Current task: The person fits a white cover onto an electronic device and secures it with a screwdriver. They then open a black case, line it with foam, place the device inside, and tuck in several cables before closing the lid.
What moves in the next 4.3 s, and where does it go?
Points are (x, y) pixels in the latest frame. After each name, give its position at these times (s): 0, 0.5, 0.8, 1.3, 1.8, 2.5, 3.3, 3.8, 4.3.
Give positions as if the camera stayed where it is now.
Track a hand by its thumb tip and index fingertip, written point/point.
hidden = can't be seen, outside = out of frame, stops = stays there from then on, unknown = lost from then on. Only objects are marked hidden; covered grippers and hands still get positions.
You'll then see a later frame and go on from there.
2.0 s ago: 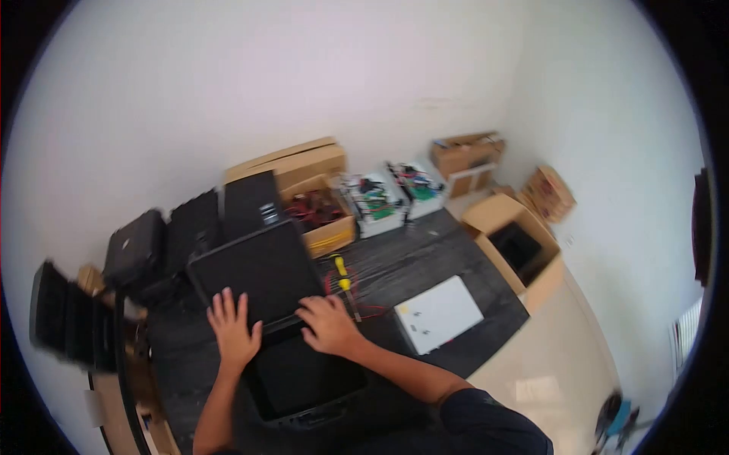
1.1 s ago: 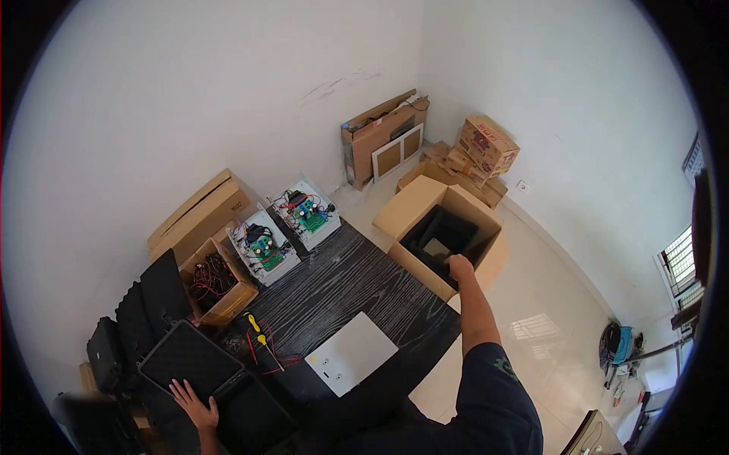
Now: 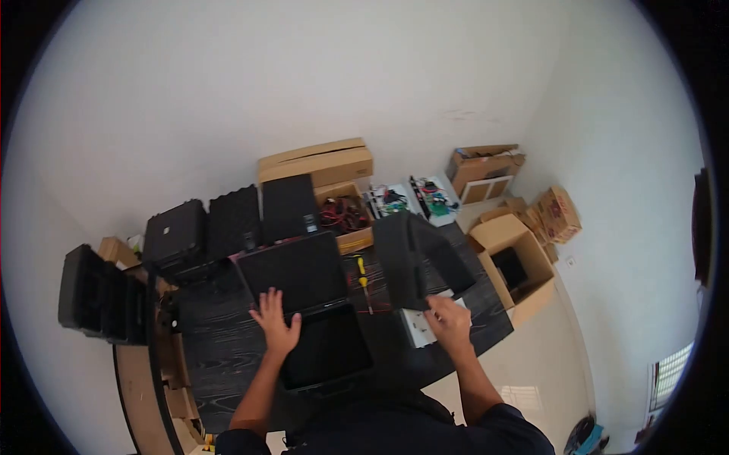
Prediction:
black foam frame insert: (419, 259) (306, 345) (314, 349) (312, 349) (315, 348) stops
white electronic device: (428, 324) (428, 324) (428, 324) (428, 324) (428, 324) (428, 324) (428, 324) (435, 317) (413, 314)
left hand: (297, 318)/(278, 292) (274, 346)/(254, 324) (289, 358)/(259, 338) (289, 361)/(253, 330) (287, 365)/(256, 331) (289, 356)/(267, 330) (304, 363)/(285, 336) (293, 356)/(281, 336) (287, 354)/(282, 337)
right hand: (425, 313)/(427, 302) (312, 387)/(306, 377) (348, 347)/(345, 315) (353, 339)/(339, 308) (356, 337)/(341, 313) (354, 332)/(341, 310) (350, 354)/(342, 325) (446, 345)/(420, 308) (424, 343)/(398, 298)

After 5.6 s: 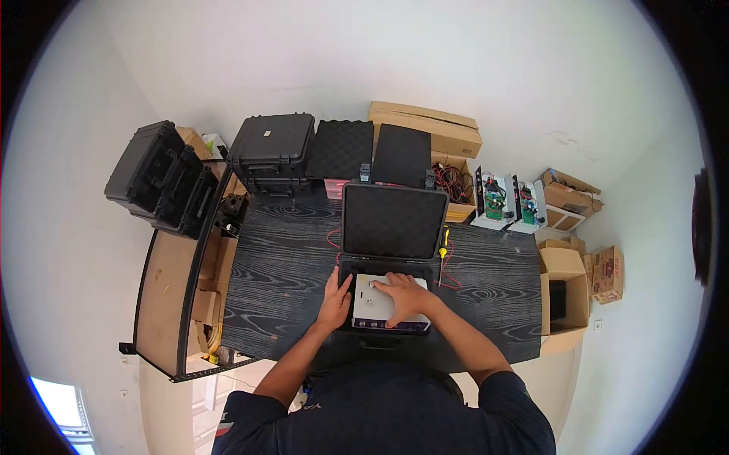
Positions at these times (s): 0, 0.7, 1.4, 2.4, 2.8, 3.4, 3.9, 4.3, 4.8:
thin red and black test lead: hidden hidden (451, 182) (432, 256) (410, 291) (400, 307) (397, 290) (407, 298) (396, 291)
left hand: (347, 294)/(351, 274) (371, 326)/(365, 287) (372, 338)/(369, 292) (400, 297)/(406, 283) (405, 306)/(410, 316) (399, 281)/(410, 278) (373, 269)/(397, 272) (402, 273)/(415, 278) (375, 270)/(398, 280)
right hand: (393, 326)/(374, 283) (385, 327)/(375, 288) (450, 184)/(453, 179) (423, 290)/(427, 282) (424, 287)/(425, 275) (410, 317)/(412, 313) (421, 285)/(419, 281) (414, 311)/(414, 305) (424, 290)/(426, 288)

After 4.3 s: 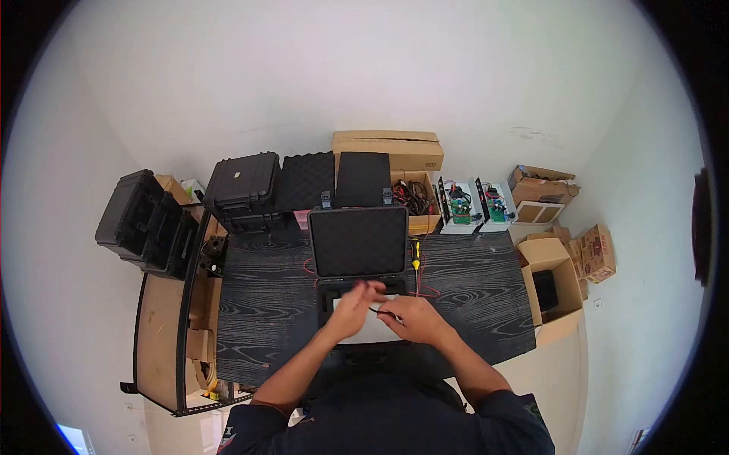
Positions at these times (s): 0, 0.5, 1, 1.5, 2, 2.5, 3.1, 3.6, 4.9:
thin red and black test lead: (374, 307) (363, 301) (373, 306) (355, 291) (373, 306) (366, 306) (366, 299) (350, 284) (370, 304)
left hand: (365, 285)/(380, 288) (337, 284)/(360, 290) (373, 296)/(385, 317) (355, 274)/(364, 267) (374, 310)/(386, 318) (345, 282)/(368, 295) (353, 290)/(372, 310) (334, 269)/(347, 260) (350, 296)/(356, 321)
right hand: (382, 318)/(381, 313) (392, 299)/(394, 297) (384, 296)/(383, 294) (376, 315)/(375, 321) (387, 293)/(383, 290) (398, 309)/(392, 300) (381, 312)/(371, 277) (369, 309)/(367, 304) (380, 299)/(379, 307)

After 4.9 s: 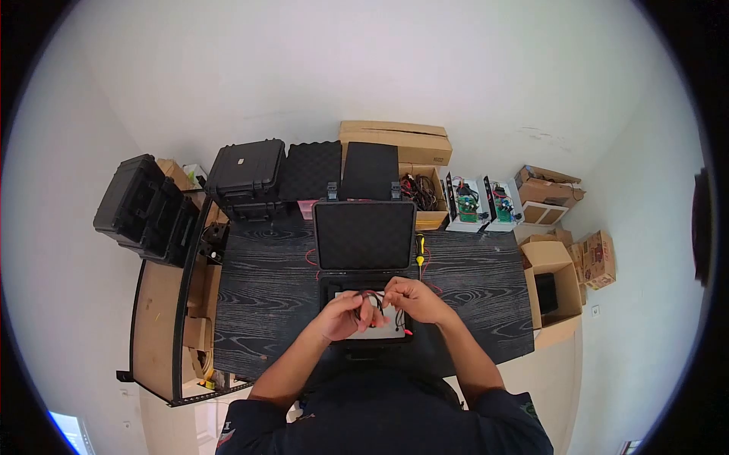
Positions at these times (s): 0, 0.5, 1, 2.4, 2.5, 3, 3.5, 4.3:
thin red and black test lead: (375, 303) (355, 279) (351, 278) (375, 298) (373, 304) (372, 311) (369, 300) (366, 287)
left hand: (355, 294)/(360, 320) (325, 268)/(327, 291) (305, 268)/(306, 293) (376, 300)/(373, 316) (374, 303)/(366, 321) (368, 315)/(377, 326) (353, 291)/(352, 312) (346, 286)/(344, 305)
right hand: (385, 297)/(384, 305) (392, 290)/(390, 282) (419, 284)/(418, 294) (388, 293)/(388, 291) (387, 296)/(388, 296) (395, 294)/(392, 305) (385, 298)/(383, 304) (397, 295)/(391, 273)

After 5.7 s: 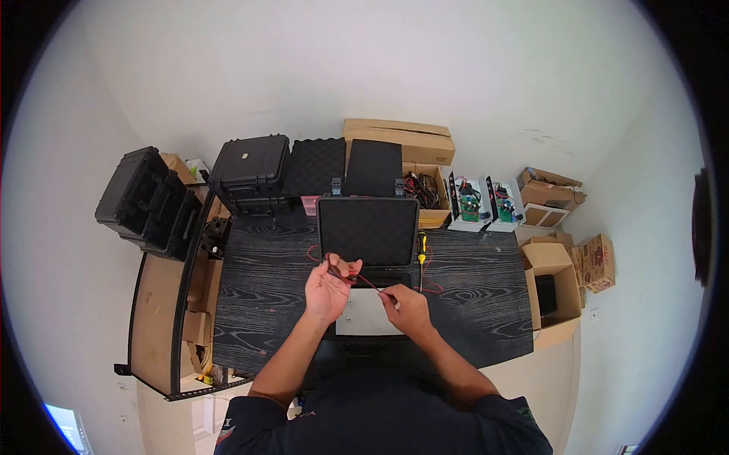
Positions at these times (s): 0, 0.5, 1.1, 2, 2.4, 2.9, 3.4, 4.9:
thin red and black test lead: (347, 276) (373, 292) (370, 310) (362, 308) (344, 305) (325, 315) (328, 321) hidden
left hand: (327, 261)/(333, 264) (371, 296)/(374, 303) (367, 302)/(359, 321) (361, 289)/(369, 305) (353, 315)/(343, 291) (329, 325)/(320, 319) (331, 332)/(324, 319) (333, 318)/(329, 313)
right hand: (379, 299)/(382, 296) (380, 296)/(380, 295) (382, 301)/(380, 304) (372, 305)/(363, 298) (353, 299)/(345, 293) (334, 311)/(323, 306) (334, 314)/(324, 309) (357, 309)/(350, 299)

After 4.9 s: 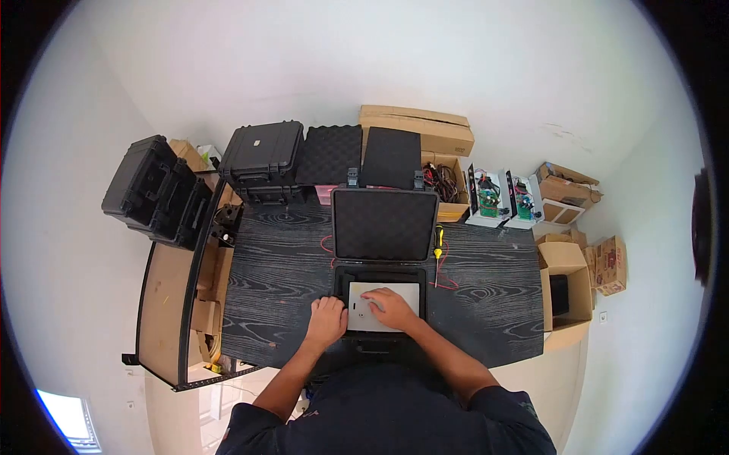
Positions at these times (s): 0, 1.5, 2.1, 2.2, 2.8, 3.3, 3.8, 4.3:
black cable with alligator clip: hidden (440, 187) (450, 172) (461, 170) (474, 210) (473, 280) (476, 279) (465, 280)
left hand: (345, 313)/(341, 308) (364, 309)/(358, 286) (362, 304)/(358, 285) (361, 304)/(358, 286) (369, 302)/(368, 287) (374, 310)/(375, 295) (376, 310)/(378, 297) (426, 304)/(428, 292)
right hand: (371, 305)/(363, 295) (444, 194)/(443, 187) (454, 173)/(453, 172) (462, 167)/(461, 167) (516, 210)/(512, 207) (487, 267)/(500, 263) (448, 290)/(446, 284) (444, 282)/(440, 274)

